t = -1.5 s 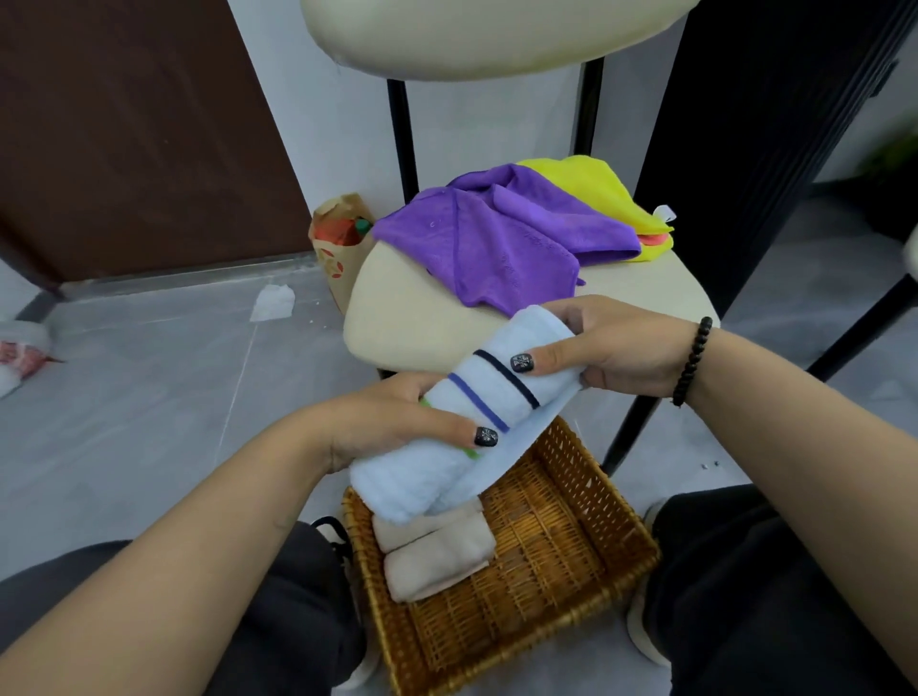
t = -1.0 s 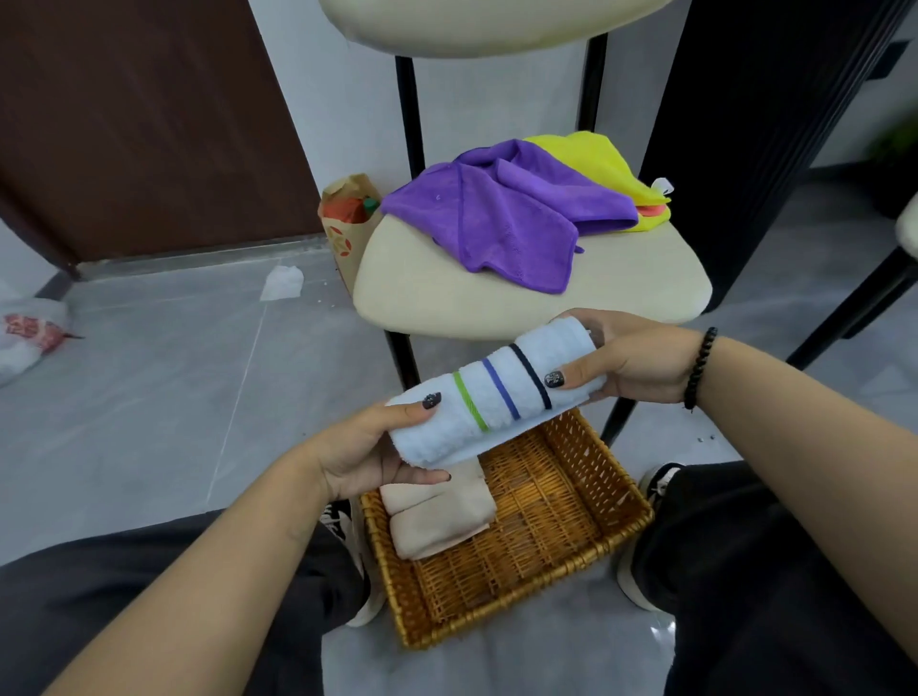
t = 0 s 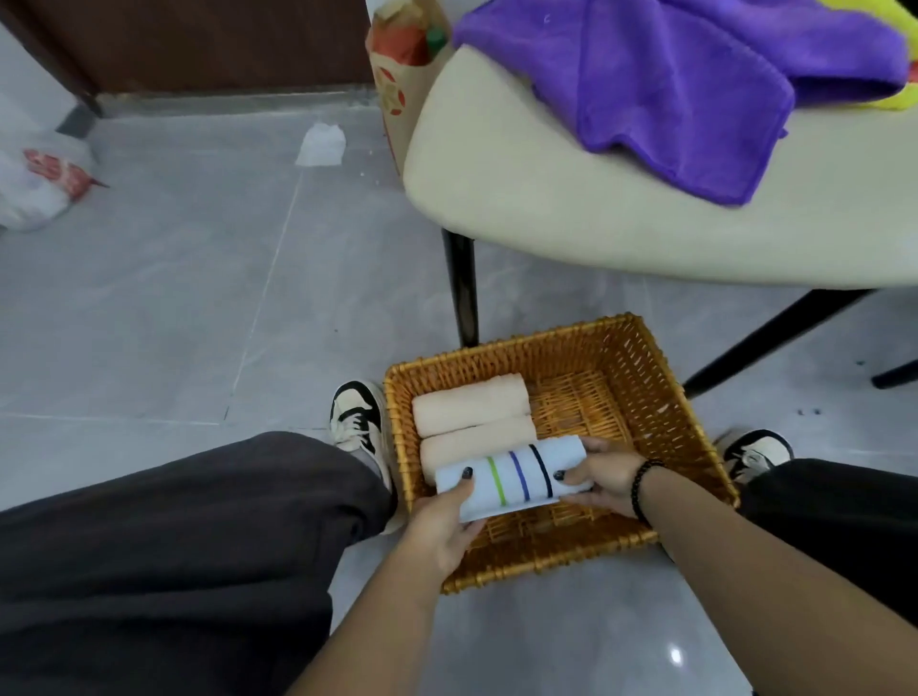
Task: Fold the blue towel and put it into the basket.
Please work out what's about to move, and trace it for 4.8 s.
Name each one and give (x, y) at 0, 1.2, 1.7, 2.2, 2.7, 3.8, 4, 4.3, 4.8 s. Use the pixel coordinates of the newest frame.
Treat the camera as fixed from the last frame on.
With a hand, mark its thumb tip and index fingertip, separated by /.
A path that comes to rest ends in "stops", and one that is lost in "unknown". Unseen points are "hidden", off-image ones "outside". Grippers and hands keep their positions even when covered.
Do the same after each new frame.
light blue striped towel: (512, 478) (584, 384) (582, 383) (529, 474) (500, 493) (479, 487) (480, 487) (480, 489) (474, 507)
left hand: (478, 482)/(473, 481) (553, 400)/(538, 403) (550, 394)/(538, 405) (496, 490)/(491, 491) (466, 516)/(465, 514) (480, 501)/(479, 443) (479, 502)/(479, 442) (475, 503)/(475, 440) (461, 452)/(480, 406)
right hand: (560, 485)/(558, 445) (614, 393)/(612, 392) (611, 392)/(610, 390) (570, 482)/(566, 471) (549, 507)/(539, 482) (511, 499)/(528, 486) (512, 501)/(531, 482) (513, 502)/(535, 480) (543, 451)/(545, 436)

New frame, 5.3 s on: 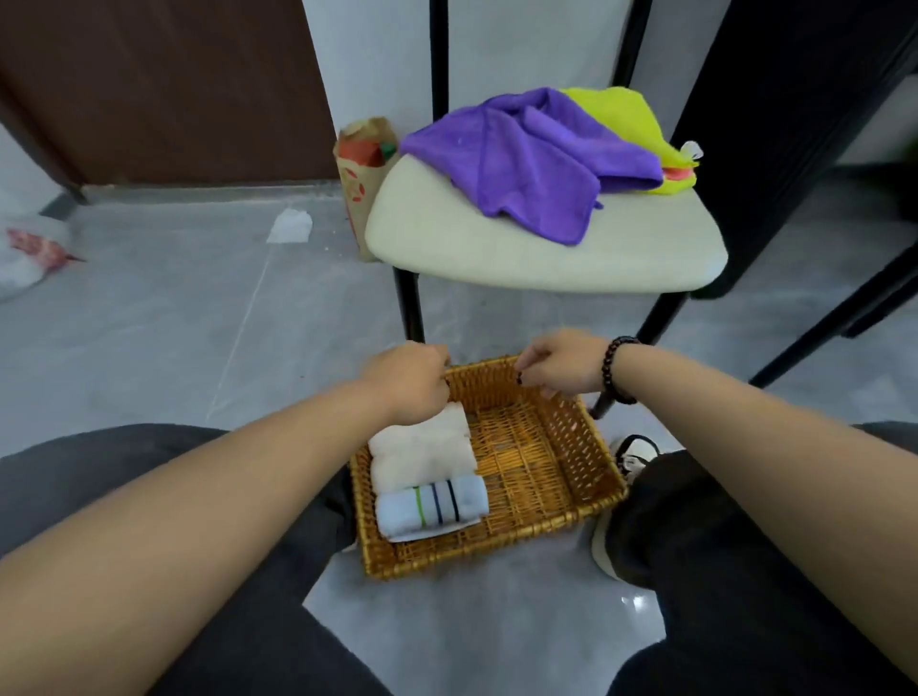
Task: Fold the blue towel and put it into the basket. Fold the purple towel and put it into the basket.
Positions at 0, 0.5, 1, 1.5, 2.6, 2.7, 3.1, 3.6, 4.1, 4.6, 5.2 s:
purple towel: (512, 175) (512, 175) (512, 175) (513, 164) (475, 241) (467, 239) (508, 197) (523, 167) (583, 222) (550, 220) (524, 242)
left hand: (439, 374)/(445, 363) (465, 322)/(477, 303) (495, 240)/(509, 230) (489, 207)/(472, 186) (526, 124)/(542, 142) (523, 148)/(531, 159) (422, 144)/(431, 154) (359, 79)/(360, 89) (379, 65)/(390, 69) (402, 101)/(406, 104) (495, 200)/(490, 170)
right hand: (517, 377)/(520, 380) (546, 357)/(545, 352) (575, 237)/(577, 250) (568, 208)/(579, 210) (558, 160)/(539, 146) (580, 147)/(562, 147) (649, 98)/(648, 101) (738, 133)/(739, 133) (829, 72)/(788, 117) (737, 133)/(732, 161) (530, 200)/(523, 168)

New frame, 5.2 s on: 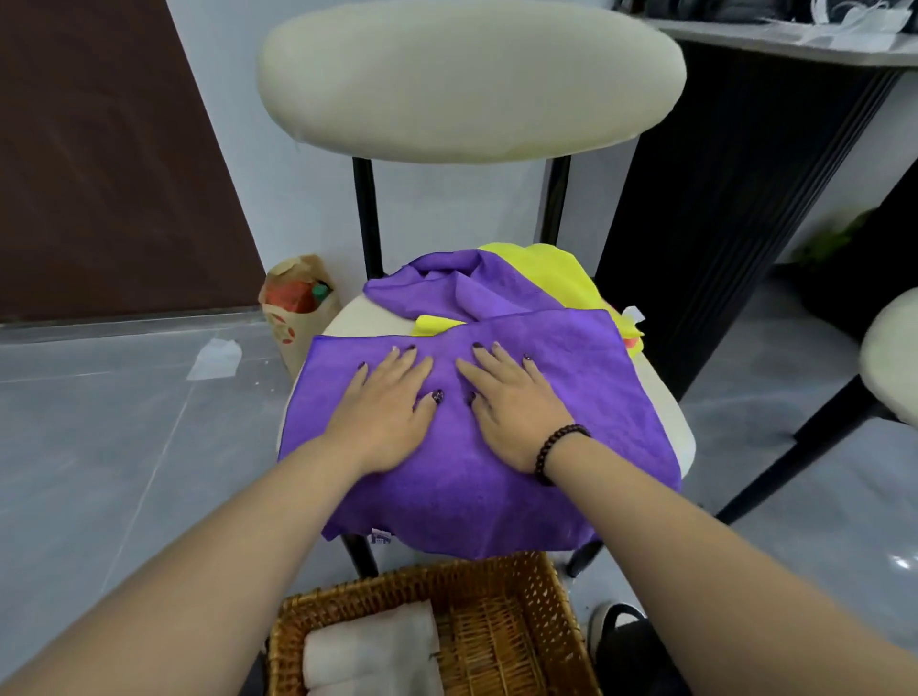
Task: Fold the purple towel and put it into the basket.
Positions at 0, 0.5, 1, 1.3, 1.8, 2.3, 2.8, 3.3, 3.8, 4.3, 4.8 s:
purple towel: (470, 431) (471, 431) (473, 433) (470, 500) (467, 520) (471, 536) (476, 549) (479, 555) (503, 550) (565, 497) (532, 483)
left hand: (433, 387)/(425, 347) (344, 363)/(315, 335) (350, 324)/(363, 329) (470, 385)/(483, 391) (453, 391)/(472, 374) (459, 396)/(471, 375) (481, 450)/(488, 396) (477, 437)/(446, 406) (522, 475)/(491, 443) (468, 519)/(467, 526) (360, 451)/(367, 469)
right hand: (473, 388)/(462, 348) (590, 352)/(610, 339) (580, 347)/(592, 341) (531, 418)/(504, 378) (500, 395)/(485, 383) (487, 386)/(492, 381) (490, 389)/(478, 361) (485, 396)/(498, 393) (513, 387)/(520, 378) (664, 310)/(670, 313) (657, 337)/(663, 348)

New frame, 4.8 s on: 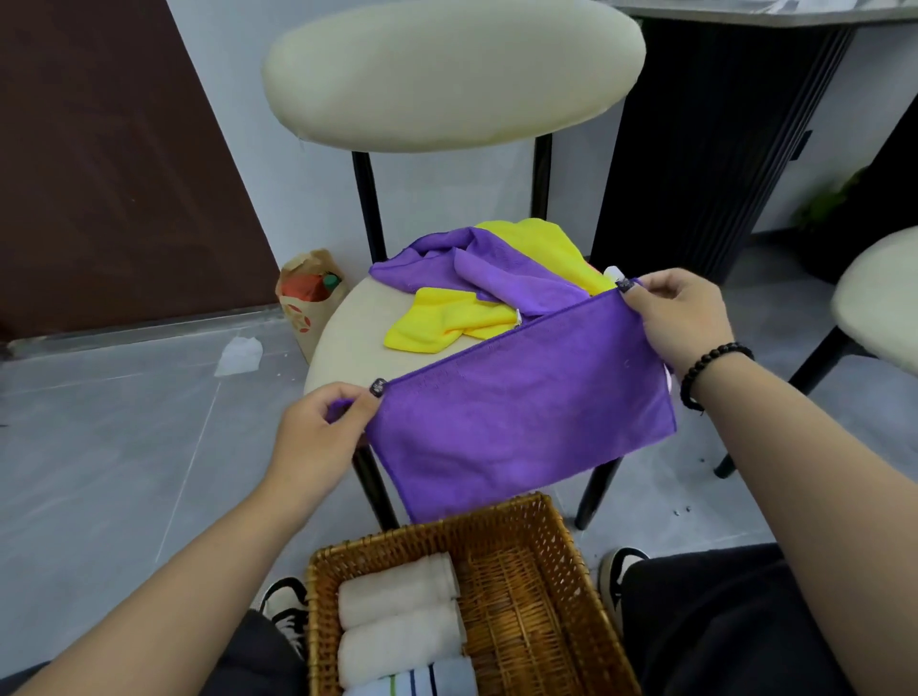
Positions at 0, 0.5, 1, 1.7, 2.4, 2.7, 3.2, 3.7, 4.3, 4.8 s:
purple towel: (519, 409) (471, 400) (469, 371) (461, 380) (463, 366) (460, 370) (458, 372) (463, 368) (464, 370) (478, 387)
left hand: (374, 394)/(380, 407) (347, 343)/(344, 337) (349, 320)/(348, 318) (417, 352)/(393, 318) (434, 396)/(427, 367) (401, 403)/(398, 371) (420, 467)/(423, 387) (361, 460)/(408, 406) (362, 447)/(385, 414) (368, 410)/(368, 426)
right hand: (623, 281)/(626, 290) (596, 319)/(598, 322) (562, 280)/(558, 276) (483, 352)/(500, 307) (472, 391)/(484, 364) (503, 391)/(524, 347) (526, 413)/(533, 357) (565, 426)/(533, 386) (588, 406)/(555, 382) (612, 386)/(612, 399)

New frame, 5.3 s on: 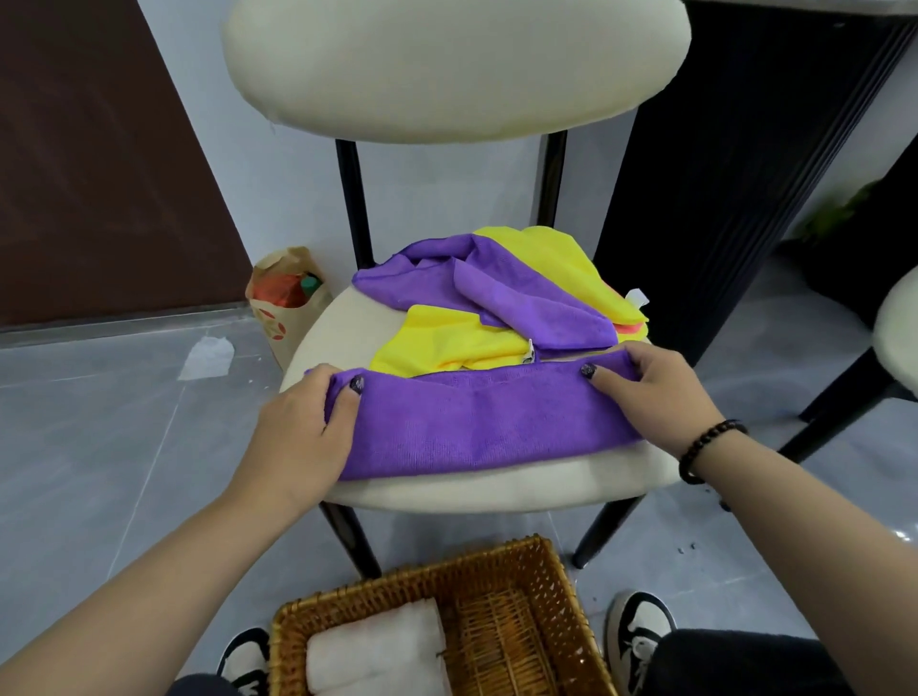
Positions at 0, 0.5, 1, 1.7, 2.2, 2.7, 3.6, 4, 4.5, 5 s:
purple towel: (480, 418) (474, 420) (465, 417) (473, 415) (469, 420) (474, 415) (457, 409) (446, 384) (456, 374) (466, 370)
left hand: (353, 381)/(345, 401) (343, 389)/(327, 405) (345, 383)/(322, 393) (350, 368)/(347, 351) (412, 422)/(390, 377) (400, 413)/(373, 370) (373, 424)/(341, 421) (390, 436)/(367, 456) (426, 422)/(439, 452) (464, 430)/(471, 473)
right hand: (584, 366)/(590, 376) (586, 361)/(605, 378) (578, 352)/(602, 371) (601, 342)/(613, 333) (485, 415)/(485, 356) (555, 397)/(574, 342) (557, 331)/(571, 308) (488, 279)/(493, 256) (450, 260)/(447, 233) (546, 444)/(539, 424)

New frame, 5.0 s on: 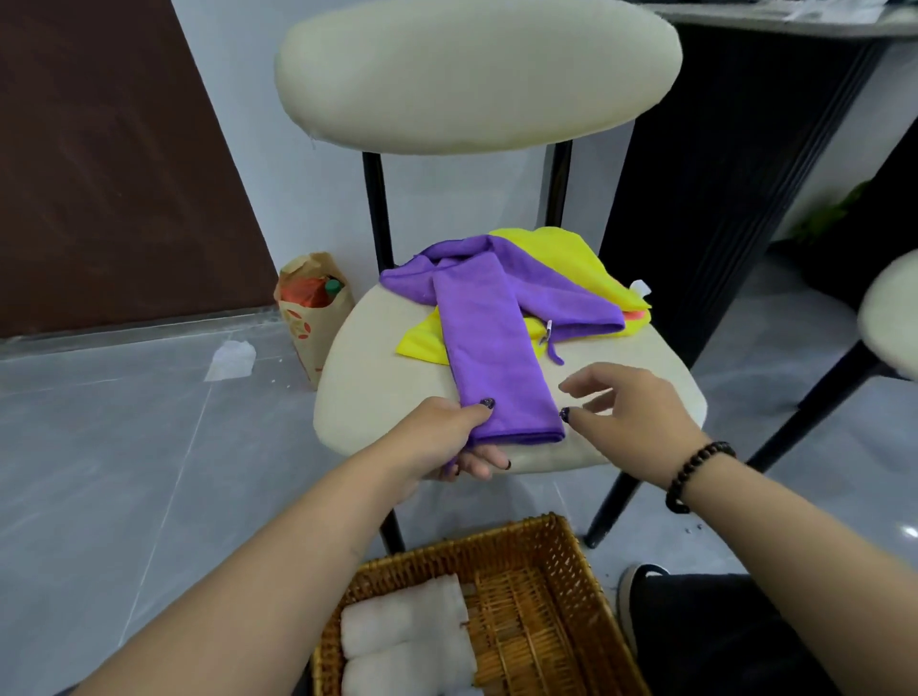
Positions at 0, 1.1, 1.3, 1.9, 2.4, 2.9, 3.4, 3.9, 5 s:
purple towel: (492, 347) (491, 359) (492, 357) (488, 349) (490, 358) (489, 357) (486, 355) (486, 355) (481, 363)
left hand: (491, 399)/(499, 437) (463, 459)/(464, 460) (453, 469)/(464, 455) (475, 460)/(481, 433) (475, 450)/(488, 416) (473, 423)/(483, 413) (457, 427)/(478, 428) (470, 433)/(481, 420) (460, 437)/(469, 420)
right hand: (564, 409)/(557, 392) (534, 470)/(521, 428) (538, 457)/(517, 425) (541, 435)/(541, 419) (540, 451)/(541, 438) (540, 431)/(527, 425) (537, 423)/(526, 424) (521, 450)/(525, 429) (513, 416)/(509, 416)

